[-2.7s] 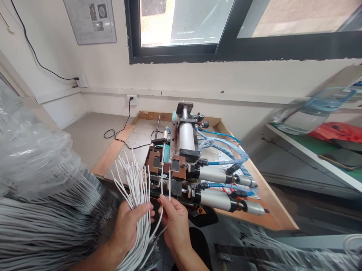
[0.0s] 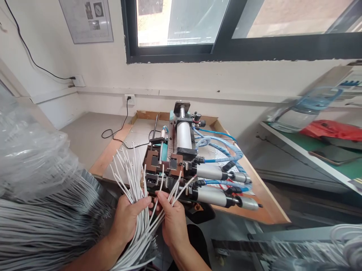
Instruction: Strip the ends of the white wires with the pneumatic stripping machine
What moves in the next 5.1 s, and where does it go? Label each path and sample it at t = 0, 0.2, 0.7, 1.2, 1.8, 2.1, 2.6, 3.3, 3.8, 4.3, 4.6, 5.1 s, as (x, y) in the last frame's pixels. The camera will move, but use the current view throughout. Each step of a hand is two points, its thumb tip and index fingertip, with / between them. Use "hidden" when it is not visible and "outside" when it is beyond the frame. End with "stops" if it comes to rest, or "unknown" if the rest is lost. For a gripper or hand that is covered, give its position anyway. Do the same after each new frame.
bundle of white wires: (141, 209) (141, 207) (142, 215) (140, 215) (140, 212) (140, 207) (141, 206) (136, 215) (136, 218) (135, 215) (134, 216) (132, 215)
bunch of stripped white wires: (172, 199) (172, 197) (170, 197) (174, 203) (172, 206) (173, 205) (172, 197) (171, 219) (170, 215) (169, 236) (163, 247) (178, 234)
left hand: (151, 198)/(150, 195) (149, 196)/(148, 193) (153, 204)/(153, 202) (148, 203)/(146, 200) (148, 202)/(147, 195) (146, 194)/(144, 185) (149, 193)/(147, 191) (144, 203)/(144, 200) (146, 207)/(143, 203) (146, 200)/(146, 198) (148, 201)/(146, 196) (144, 200)/(143, 194)
right hand: (159, 192)/(156, 195) (159, 189)/(158, 197) (156, 190)/(151, 196) (159, 197)/(157, 207) (159, 199)/(155, 198) (159, 199)/(155, 201) (158, 192)/(154, 196) (157, 214)/(150, 225) (157, 210)/(151, 222) (155, 233)/(151, 242) (150, 248)/(147, 261) (166, 228)/(160, 233)

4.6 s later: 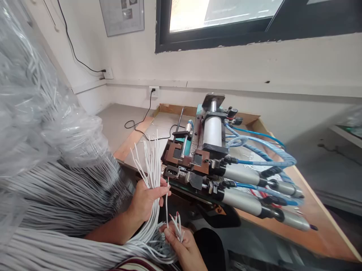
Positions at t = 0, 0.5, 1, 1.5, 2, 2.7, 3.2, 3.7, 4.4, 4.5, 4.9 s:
bundle of white wires: (154, 198) (152, 197) (152, 196) (150, 188) (150, 167) (158, 154) (153, 170) (161, 193) (156, 183) stops
bunch of stripped white wires: (179, 233) (195, 227) (158, 234) stops
red-handled wire cutters: hidden hidden hidden hidden (254, 155) (193, 150) (241, 179) (345, 243) hidden hidden hidden
left hand: (169, 188)/(167, 183) (165, 186)/(164, 181) (165, 185)/(162, 179) (162, 177)/(161, 172) (160, 157)/(159, 154) (170, 145)/(168, 143) (166, 160)/(164, 157) (178, 179)/(174, 174) (165, 169)/(163, 169) stops
right hand: (167, 230)/(162, 241) (183, 218)/(175, 221) (200, 208)/(194, 210) unknown

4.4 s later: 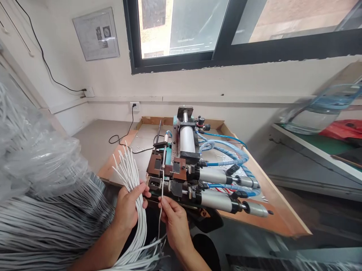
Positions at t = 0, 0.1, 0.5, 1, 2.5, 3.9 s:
bundle of white wires: (139, 199) (139, 199) (139, 201) (138, 204) (139, 221) (139, 224)
bunch of stripped white wires: (148, 254) (148, 254) (148, 254) (148, 254) hidden (171, 209)
left hand: (146, 184)/(144, 183) (147, 184)/(145, 184) (147, 186)/(145, 185) (142, 186)/(142, 187) (145, 209)/(142, 209) (147, 214)/(147, 208)
right hand: (162, 198)/(158, 199) (161, 197)/(158, 200) (160, 196)/(158, 201) (146, 229)/(143, 229) (160, 195)/(156, 202) (157, 201)/(154, 202)

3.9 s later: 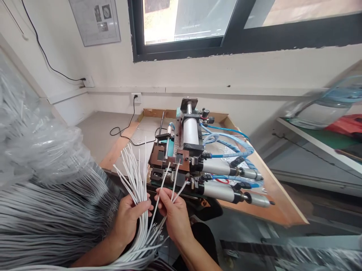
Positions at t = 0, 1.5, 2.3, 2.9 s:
bundle of white wires: (142, 212) (143, 214) (146, 200) (147, 184)
bunch of stripped white wires: (173, 197) (180, 205) (152, 240) (152, 240)
left hand: (150, 202)/(149, 197) (150, 203)/(147, 202) (152, 188)/(152, 185) (152, 172)/(150, 170)
right hand: (160, 190)/(156, 191) (164, 200)/(159, 210) (154, 199)/(151, 202) (165, 182)/(163, 185)

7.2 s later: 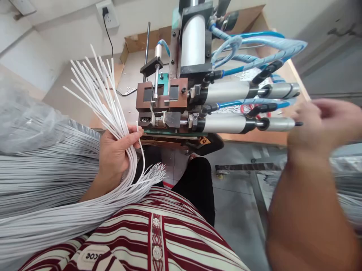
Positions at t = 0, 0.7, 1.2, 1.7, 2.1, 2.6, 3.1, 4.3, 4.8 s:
bundle of white wires: (128, 145) (114, 126) (118, 119) (126, 140) (128, 155) (130, 156) (129, 159) (131, 165) (132, 168)
bunch of stripped white wires: (152, 176) (152, 176) (152, 176) (164, 137) (171, 144) (166, 149) (172, 140) (171, 145) (169, 143)
left hand: (140, 134)/(136, 130) (118, 106)/(122, 108) (122, 99)/(128, 102) (134, 124)/(133, 121) (136, 141)/(139, 141) (137, 142)/(138, 138) (137, 146)/(138, 145) (139, 156)/(140, 154) (141, 158)/(140, 157)

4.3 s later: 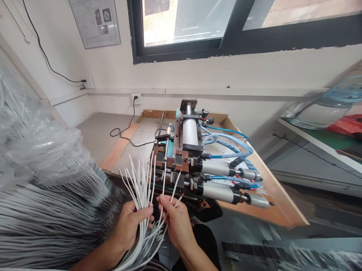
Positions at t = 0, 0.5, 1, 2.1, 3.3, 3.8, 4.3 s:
bundle of white wires: (144, 218) (144, 221) (143, 216) (141, 184) (147, 192) (145, 212) (141, 208)
bunch of stripped white wires: (173, 202) (171, 200) (174, 197) (178, 196) (176, 194) (176, 199) (176, 193)
left hand: (153, 209)/(153, 207) (154, 211)/(152, 210) (151, 206)/(151, 203) (147, 171)/(146, 170) (155, 179)/(152, 180) (154, 201)/(153, 201) (148, 195)/(146, 194)
right hand: (161, 195)/(158, 200) (158, 193)/(154, 196) (160, 189)/(156, 192) (162, 189)/(158, 191) (162, 185)/(157, 185) (163, 192)/(159, 200) (161, 186)/(158, 191)

